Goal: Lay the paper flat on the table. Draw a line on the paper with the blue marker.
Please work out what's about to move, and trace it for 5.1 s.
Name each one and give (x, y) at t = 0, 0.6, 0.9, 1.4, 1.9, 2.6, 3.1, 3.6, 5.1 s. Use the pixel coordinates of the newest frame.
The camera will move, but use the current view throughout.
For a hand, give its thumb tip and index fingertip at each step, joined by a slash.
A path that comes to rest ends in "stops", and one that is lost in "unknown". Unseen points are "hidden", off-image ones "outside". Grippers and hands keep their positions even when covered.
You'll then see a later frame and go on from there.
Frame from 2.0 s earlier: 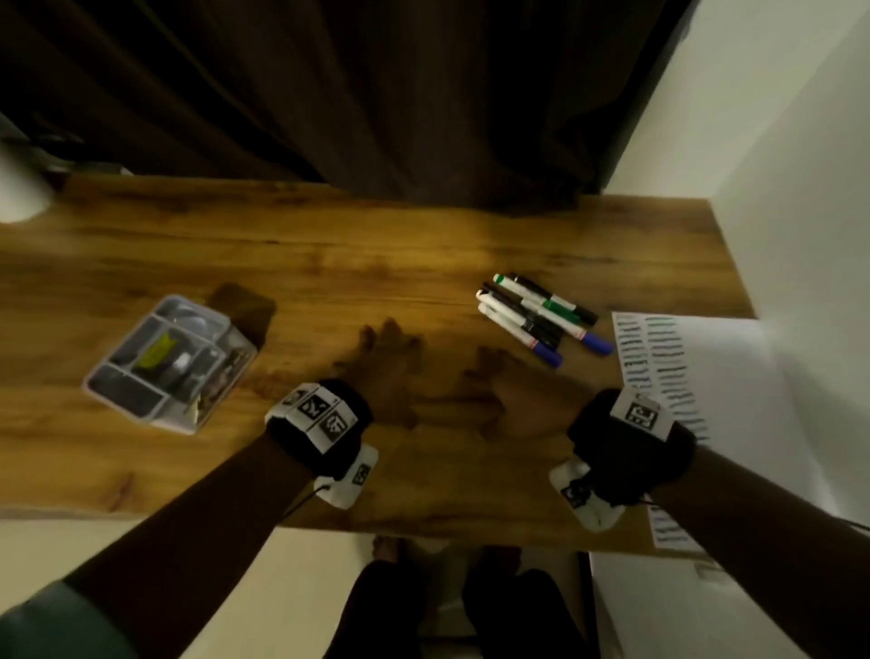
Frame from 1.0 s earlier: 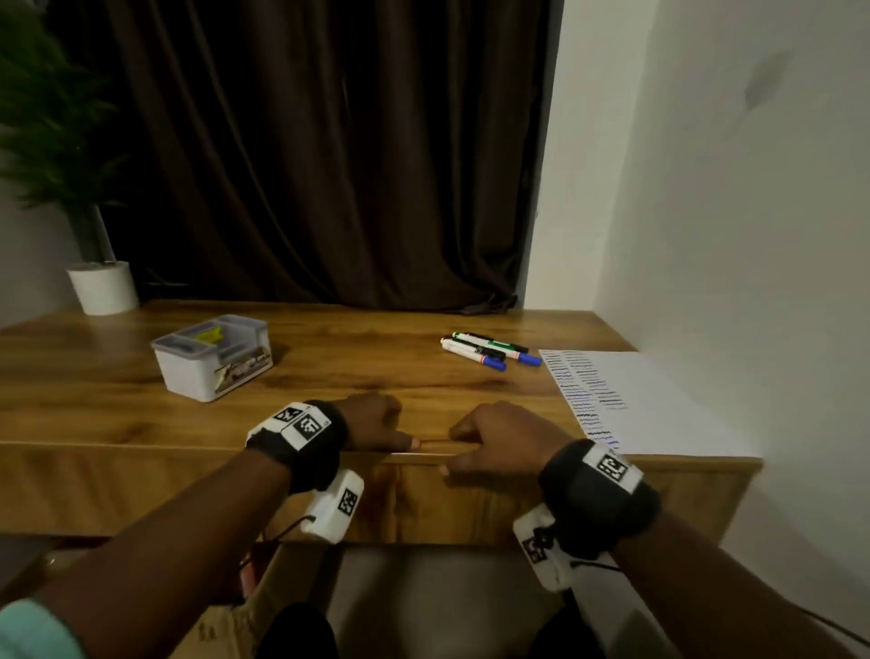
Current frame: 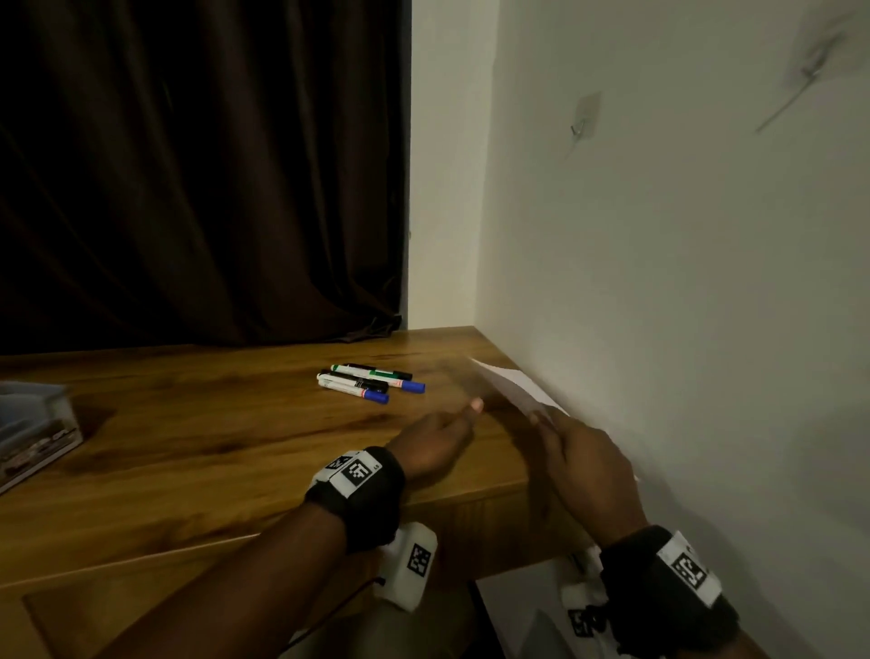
white paper sheet with scribbled lines: (523, 390) (268, 356) (166, 429) (245, 457) (270, 438) stops
white marker with blue cap: (353, 390) (353, 390) (353, 390) (353, 390) (353, 390) (324, 328) (322, 324) (317, 330) (318, 376)
left hand: (485, 393)/(482, 423) (221, 410)/(203, 376) (113, 475)/(18, 391) (198, 485)/(183, 448) (193, 489)/(184, 448) (206, 489)/(196, 448) (274, 335)/(284, 330) (287, 331)/(299, 342) (283, 365)/(271, 396)
right hand: (543, 413)/(529, 411) (325, 425)/(278, 404) (238, 460)/(201, 463) (314, 440)/(281, 438) (352, 400)/(361, 374) (313, 339)/(314, 352) (302, 334)/(297, 332) (313, 326)/(306, 325) (303, 373)/(305, 382)

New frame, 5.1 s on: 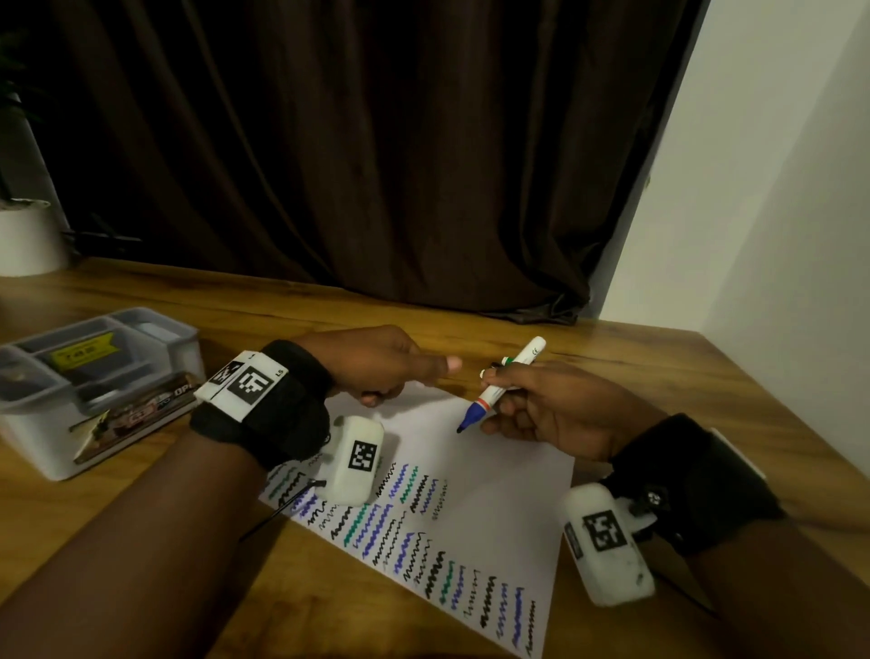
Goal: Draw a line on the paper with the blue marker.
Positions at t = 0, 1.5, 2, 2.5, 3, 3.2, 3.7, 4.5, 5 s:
white marker with blue cap: (502, 385) (484, 420) (480, 433) (486, 430) (490, 416) (492, 417) (493, 436) (491, 427) (494, 422)
left hand: (460, 362)/(429, 395) (458, 379)/(418, 409) (423, 379)/(409, 395) (419, 385)/(409, 406) (416, 384)/(414, 401) (417, 384)/(415, 403) (421, 386)/(406, 401) (422, 386)/(410, 404) (424, 388)/(403, 404)
right hand: (481, 375)/(485, 394) (471, 426)/(464, 428) (465, 440)/(460, 440) (470, 438)/(464, 438) (475, 423)/(468, 423) (475, 417)/(469, 423) (472, 455)/(466, 448) (472, 444)/(468, 440) (474, 439)/(470, 436)

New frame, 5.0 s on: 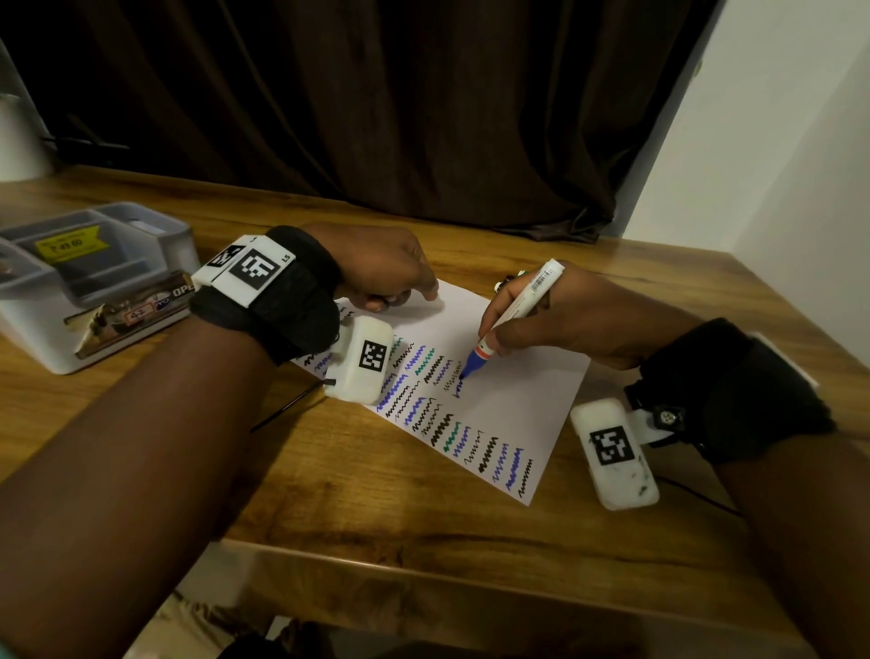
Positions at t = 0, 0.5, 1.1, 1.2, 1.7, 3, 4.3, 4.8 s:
white marker with blue cap: (513, 318) (514, 314) (522, 294) (535, 263) (564, 222) (502, 231) (232, 141) outside
left hand: (435, 293)/(413, 306) (433, 291)/(413, 305) (436, 273)/(425, 292) (433, 236)/(436, 244) (458, 247)/(458, 207) (484, 204)/(486, 224) (195, 78)/(207, 100) outside
right hand: (488, 342)/(484, 338) (491, 334)/(489, 333) (496, 311)/(493, 306) (504, 275)/(501, 272) (558, 210)/(532, 209) (516, 225)/(506, 234) (482, 304)/(475, 324) (479, 311)/(475, 328)

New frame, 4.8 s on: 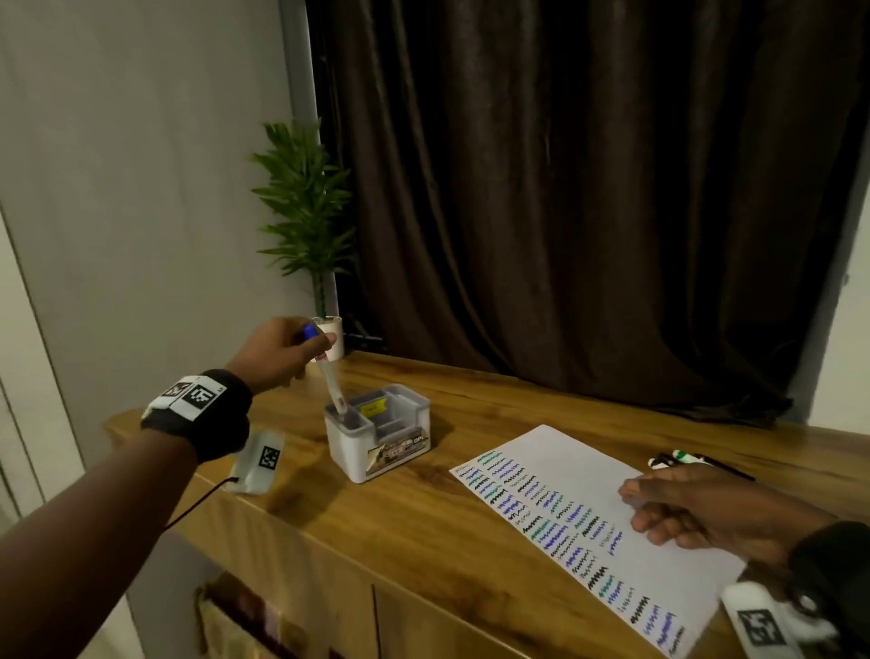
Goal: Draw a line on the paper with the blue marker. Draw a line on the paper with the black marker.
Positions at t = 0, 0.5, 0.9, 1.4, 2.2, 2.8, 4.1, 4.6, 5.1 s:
white marker with blue cap: (328, 374) (331, 403) (406, 404) stops
white marker with black cap: (664, 446) (664, 446) (664, 446) (664, 446) (664, 446) (626, 405) (672, 406) (675, 423) (624, 483)
left hand: (331, 336)/(322, 352) (355, 397)/(328, 386) (400, 435)/(372, 393) (488, 348)/(464, 295) (623, 416)/(627, 422) (644, 417)/(661, 433) (658, 426)/(682, 426) (607, 386)/(609, 413) (610, 416)/(601, 443)
right hand: (625, 483)/(625, 498) (623, 486)/(623, 499) (624, 483)/(620, 497) (655, 442)/(663, 467) (735, 531)/(755, 529) (648, 455)/(643, 468) (664, 406)/(637, 408) (673, 419)/(664, 436) (630, 504)/(624, 507)

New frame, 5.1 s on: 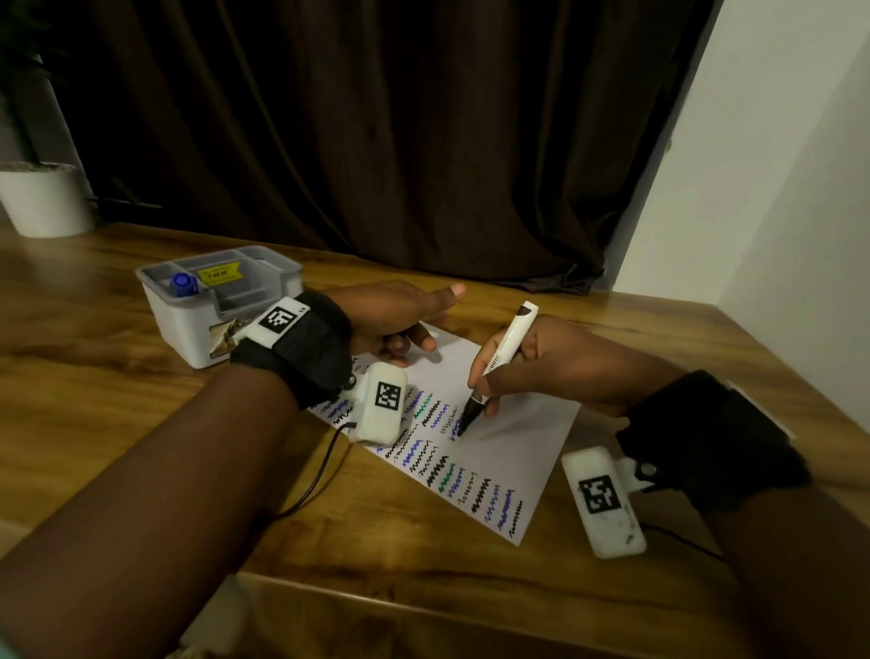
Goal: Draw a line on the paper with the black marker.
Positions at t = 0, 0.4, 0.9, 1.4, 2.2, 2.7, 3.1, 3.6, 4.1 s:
white marker with black cap: (498, 367) (498, 374) (498, 375) (500, 372) (504, 368) (507, 364) (509, 361) (511, 358) (538, 298)
left hand: (461, 287)/(448, 320) (463, 288)/(448, 320) (462, 288)/(449, 321) (461, 288)/(448, 320) (462, 291)/(449, 321) (462, 291)/(448, 322) (463, 294)/(449, 322) (458, 305)/(446, 323) (434, 334)/(448, 295)
right hand: (480, 384)/(473, 388) (480, 391)/(472, 394) (480, 393)/(472, 394) (482, 389)/(475, 391) (486, 383)/(480, 385) (488, 380)/(482, 382) (488, 379)/(484, 376) (492, 375)/(486, 374) (510, 302)/(503, 308)

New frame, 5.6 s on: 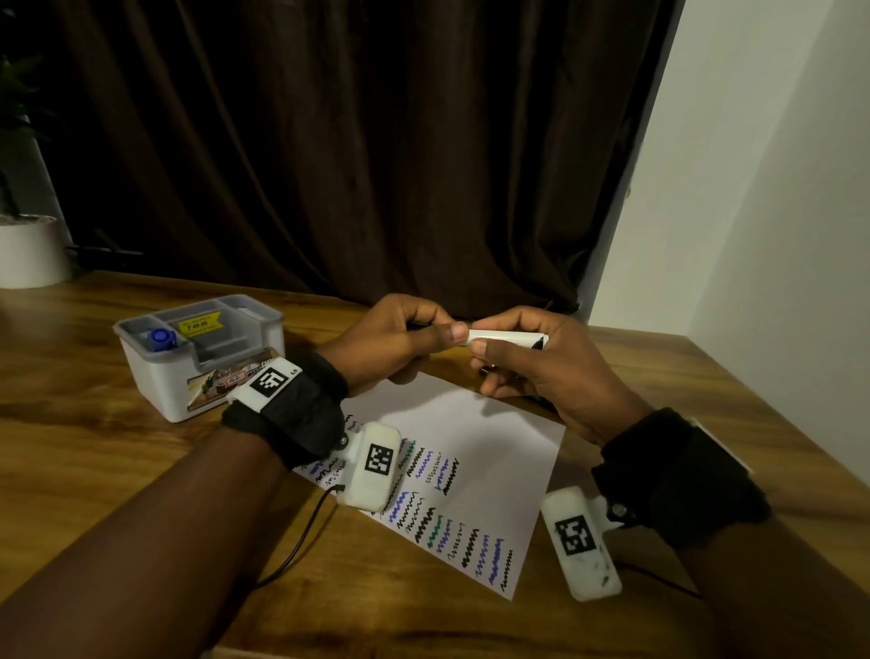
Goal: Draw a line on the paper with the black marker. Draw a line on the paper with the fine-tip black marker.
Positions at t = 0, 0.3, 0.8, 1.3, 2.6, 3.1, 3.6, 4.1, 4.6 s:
white marker with black cap: (487, 337) (476, 337) (429, 311) (59, 210) (148, 327) stops
all-black fine-tip marker: hidden hidden hidden hidden hidden (525, 391) (523, 392) (518, 304) (492, 332)
left hand: (464, 329)/(456, 347) (458, 328)/(450, 347) (408, 295)/(411, 300) (48, 145)/(57, 188) (440, 320)/(445, 314) (433, 350)/(436, 351) (440, 347)/(441, 352) (453, 325)/(463, 328) (470, 352)/(477, 372)
right hand: (479, 346)/(474, 332) (472, 353)/(473, 345) (462, 398)/(466, 412) (465, 405)/(470, 421) (473, 400)/(465, 409) (562, 378)/(565, 384) (512, 394)/(532, 373) (522, 295)/(517, 307) (489, 342)/(482, 344)

